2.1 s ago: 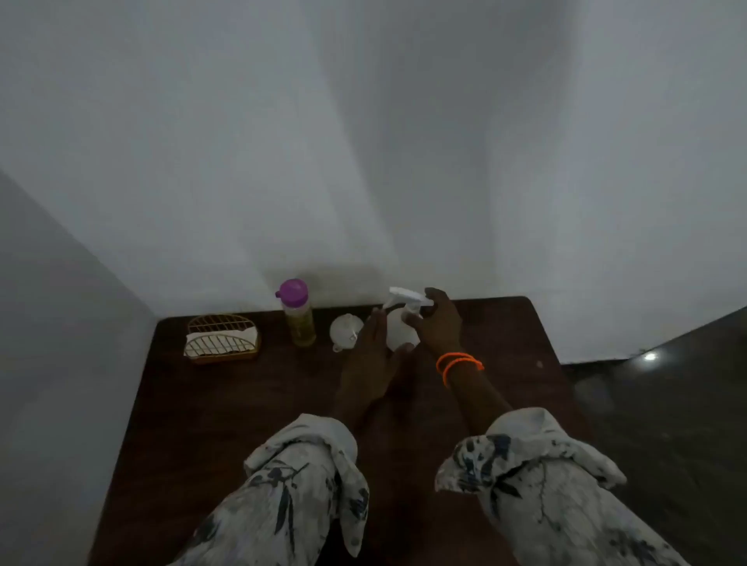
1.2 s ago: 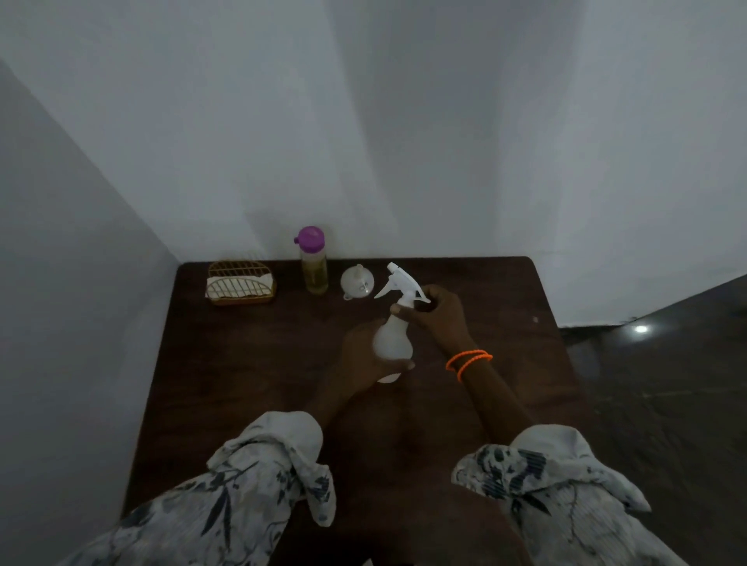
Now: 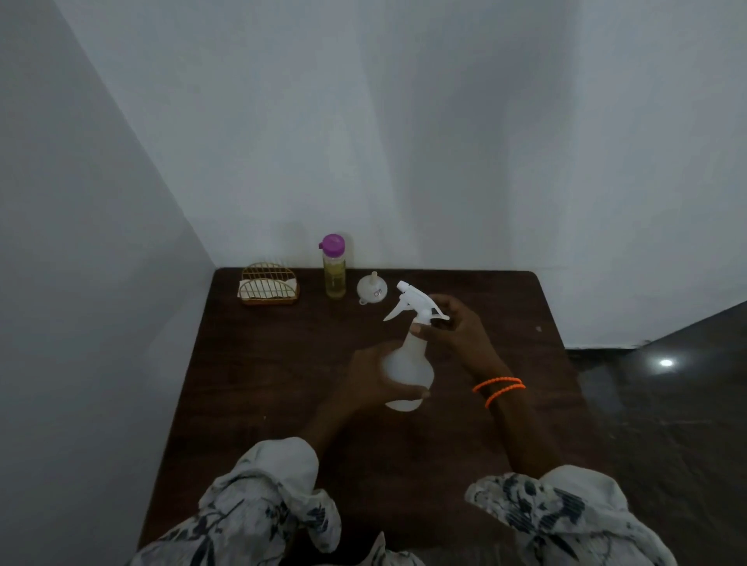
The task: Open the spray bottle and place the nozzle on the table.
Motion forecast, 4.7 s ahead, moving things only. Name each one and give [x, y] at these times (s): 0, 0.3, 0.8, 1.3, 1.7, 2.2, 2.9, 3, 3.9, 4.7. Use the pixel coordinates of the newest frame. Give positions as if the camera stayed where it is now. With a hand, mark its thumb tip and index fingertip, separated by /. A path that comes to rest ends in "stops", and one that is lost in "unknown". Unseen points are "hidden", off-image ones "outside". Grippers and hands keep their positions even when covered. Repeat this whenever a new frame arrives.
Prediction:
white translucent spray bottle: [407, 373] [406, 374] [405, 375] [403, 373] [402, 370] [386, 381] [379, 387] [378, 387] [368, 378] [362, 358]
white trigger nozzle with tube: [418, 303] [417, 304] [414, 305] [413, 302] [424, 285] [464, 256] [479, 273] [478, 274] [474, 259] [415, 314]
left hand: [426, 392]/[409, 347] [427, 393]/[409, 347] [426, 397]/[406, 349] [424, 397]/[404, 348] [423, 398]/[402, 346] [396, 415]/[386, 356] [390, 422]/[379, 360] [390, 421]/[378, 359] [380, 410]/[369, 355] [373, 378]/[354, 335]
right hand: [415, 331]/[422, 301] [415, 332]/[420, 299] [418, 334]/[420, 304] [419, 330]/[417, 299] [421, 315]/[424, 296] [450, 274]/[457, 269] [457, 287]/[467, 285] [458, 287]/[467, 285] [465, 270]/[464, 269] [415, 325]/[415, 323]

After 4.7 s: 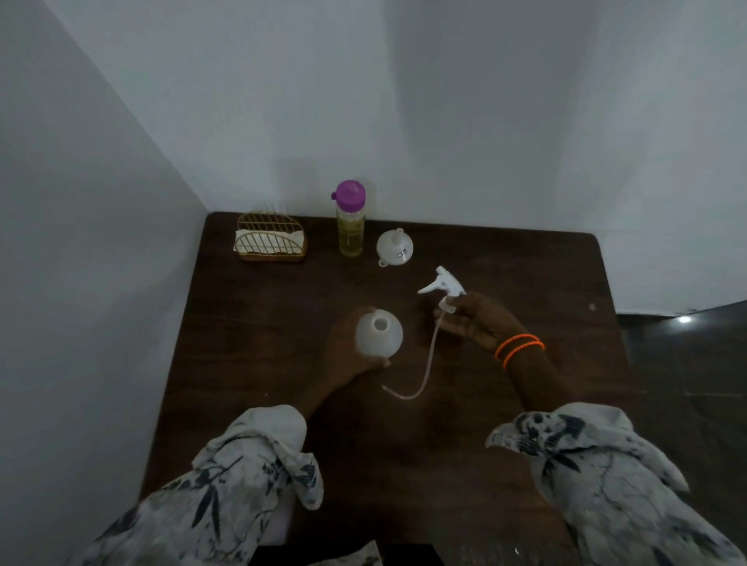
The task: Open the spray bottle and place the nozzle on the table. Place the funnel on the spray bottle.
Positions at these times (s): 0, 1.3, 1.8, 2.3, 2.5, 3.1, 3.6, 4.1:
white trigger nozzle with tube: [447, 287] [447, 316] stops
small white funnel: [394, 247] [395, 244] [405, 243] [434, 256] [414, 268] [392, 309] [386, 319] [387, 316]
left hand: [392, 364]/[371, 309] [387, 277]/[380, 252] [390, 274]/[390, 241] [406, 256]/[412, 234] [395, 274]/[390, 254] [377, 328]/[362, 287] [368, 339]/[352, 301] [323, 300]/[323, 275]
right hand: [447, 302]/[446, 297] [420, 264]/[418, 256] [435, 224]/[419, 243] [459, 228]/[446, 242] [440, 260]/[435, 261] [411, 306]/[413, 299] [405, 313]/[408, 312] [411, 269]/[411, 281]

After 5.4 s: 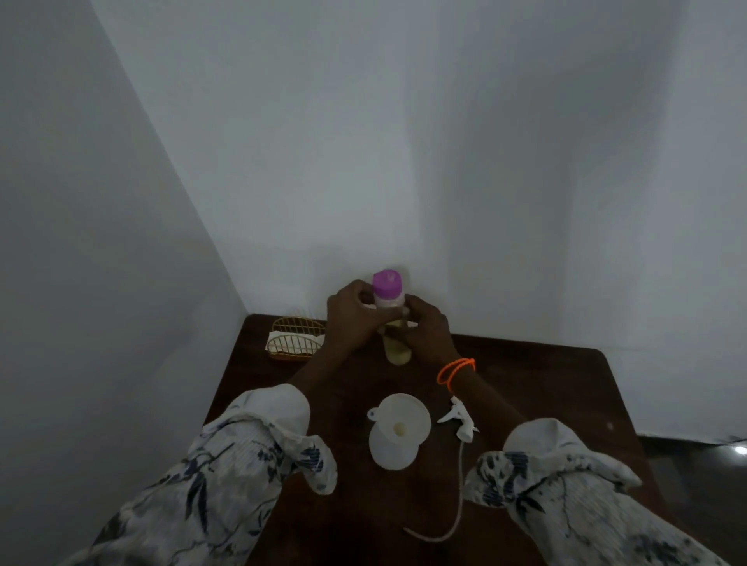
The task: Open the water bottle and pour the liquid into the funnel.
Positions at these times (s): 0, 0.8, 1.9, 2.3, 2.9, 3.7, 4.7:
clear water bottle with yellow liquid: [394, 330] [428, 361] [428, 373] [425, 375] stops
purple bottle cap: [388, 284] [433, 287] [428, 300] [425, 310] [417, 313] stops
left hand: [405, 310]/[379, 294] [443, 312]/[444, 265] [428, 298]/[424, 253] [420, 303]/[416, 255] [426, 336]/[421, 268] [435, 329]/[422, 257] [439, 322]/[428, 262]
right hand: [382, 331]/[391, 304] [427, 361]/[424, 328] [416, 372]/[423, 336] [413, 379]/[420, 341] [408, 383]/[415, 346] stops

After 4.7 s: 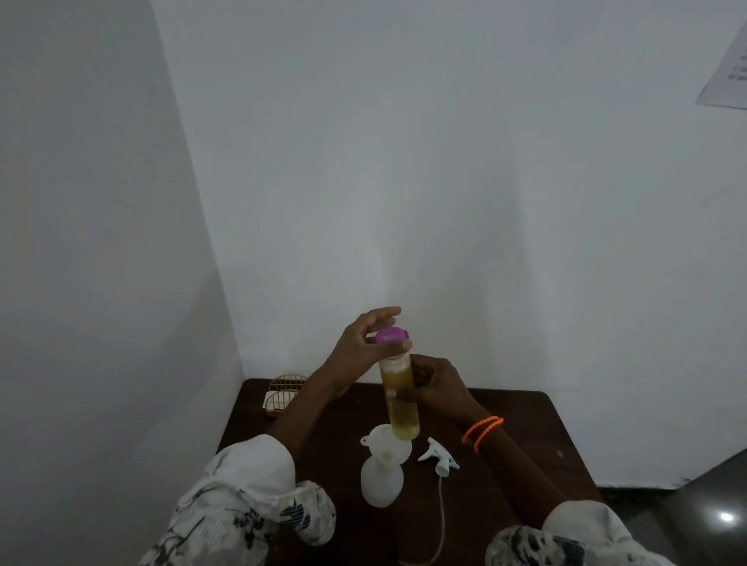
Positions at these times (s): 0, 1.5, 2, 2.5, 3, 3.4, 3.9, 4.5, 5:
clear water bottle with yellow liquid: [400, 393] [413, 394] [433, 419] [437, 444] [433, 445] [439, 447] [441, 446] stops
purple bottle cap: [392, 338] [351, 355] [336, 446] hidden hidden hidden hidden hidden hidden
left hand: [408, 342]/[399, 309] [354, 347]/[361, 341] [356, 412]/[347, 434] [368, 441]/[365, 447] [365, 443]/[361, 454] stops
right hand: [390, 392]/[392, 367] [405, 404]/[405, 373] [425, 433]/[424, 409] [432, 458]/[425, 425] [430, 467]/[429, 428] [435, 464]/[429, 422] stops

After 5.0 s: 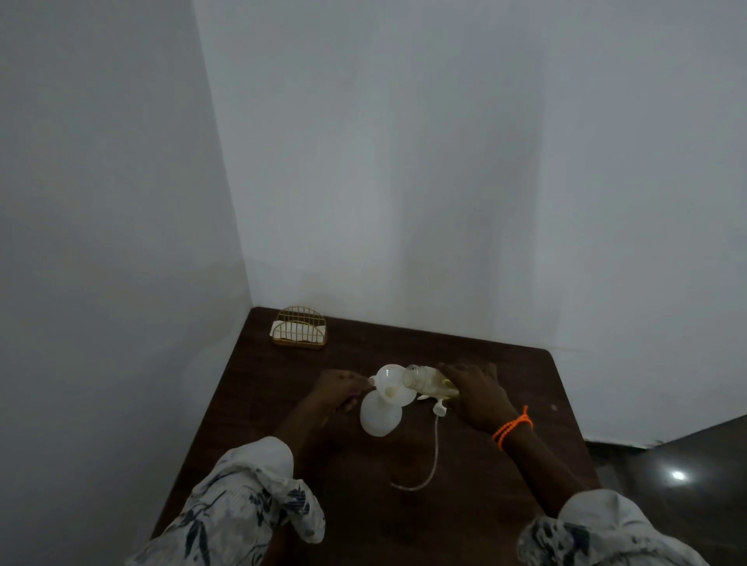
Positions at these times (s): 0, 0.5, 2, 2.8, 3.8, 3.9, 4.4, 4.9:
clear water bottle with yellow liquid: [448, 384] [449, 383] [458, 375] [462, 374] stops
right hand: [444, 402]/[438, 364] [449, 400]/[440, 362] [461, 388]/[445, 354] stops

